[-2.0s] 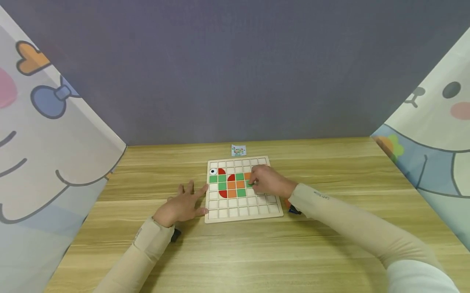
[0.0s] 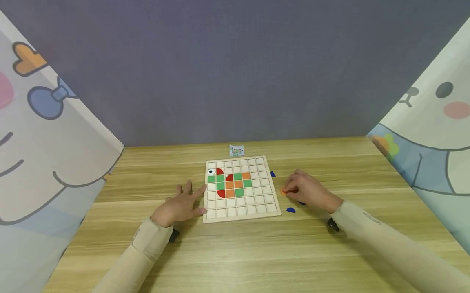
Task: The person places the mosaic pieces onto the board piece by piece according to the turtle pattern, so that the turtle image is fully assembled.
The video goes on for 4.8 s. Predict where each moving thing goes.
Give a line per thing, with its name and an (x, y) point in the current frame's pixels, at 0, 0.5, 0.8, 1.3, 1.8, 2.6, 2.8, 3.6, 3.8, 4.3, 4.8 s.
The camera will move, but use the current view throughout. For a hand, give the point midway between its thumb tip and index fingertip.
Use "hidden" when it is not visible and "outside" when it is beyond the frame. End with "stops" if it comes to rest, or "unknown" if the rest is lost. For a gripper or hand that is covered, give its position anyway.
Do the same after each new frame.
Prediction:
orange square tile: (284, 192) (268, 189) (253, 194) (248, 192) stops
red quarter-circle tile: hidden hidden hidden hidden hidden (294, 193) (293, 193) (282, 184) (276, 182) (257, 172) (253, 174)
right hand: (286, 197) (269, 195) (253, 199) (249, 198) (253, 198) (299, 198) (297, 199) (285, 189) (278, 187) (258, 179) (253, 179)

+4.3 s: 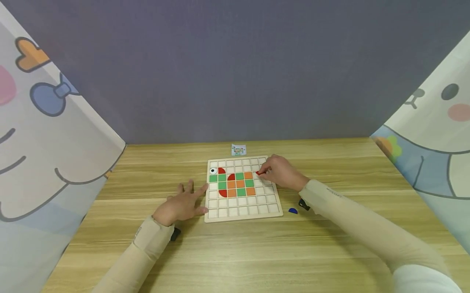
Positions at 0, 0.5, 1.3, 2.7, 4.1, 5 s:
orange square tile: (305, 199) (305, 199) (305, 199) (305, 199) (289, 188) (269, 183)
right hand: (260, 179) (255, 179) (257, 180) (302, 197) (293, 196) (272, 188)

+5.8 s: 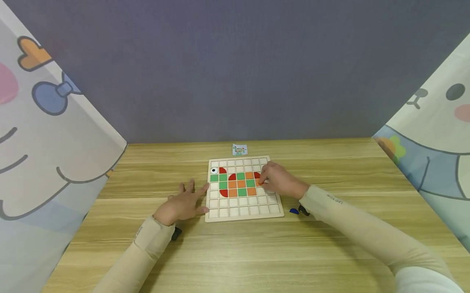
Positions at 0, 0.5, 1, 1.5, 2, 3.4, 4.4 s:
green square tile: hidden hidden hidden (313, 193) (312, 192) (260, 191) (261, 191)
right hand: (260, 189) (262, 191) (294, 190) (317, 197) (316, 196) (262, 198) (276, 188)

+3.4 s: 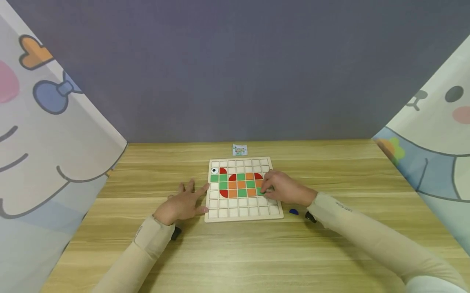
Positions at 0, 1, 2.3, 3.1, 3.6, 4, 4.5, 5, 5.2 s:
blue semicircle tile: (276, 174) (276, 174) (284, 180) (270, 182) stops
right hand: (262, 198) (276, 189) (284, 183) (271, 185) (266, 189) (269, 186) (268, 184) (268, 193) (268, 196)

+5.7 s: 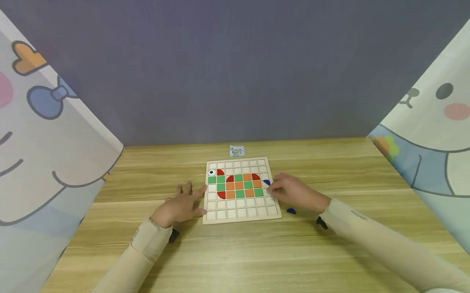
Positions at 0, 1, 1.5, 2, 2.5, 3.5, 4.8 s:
blue semicircle tile: (292, 211) (285, 209) (235, 207) (230, 207) stops
blue semicircle tile: (300, 200) (300, 200) (300, 200) (300, 200) (300, 202) (300, 205) (259, 205)
right hand: (270, 198) (286, 216) (235, 212) (228, 212) (272, 208) (299, 211) (259, 210)

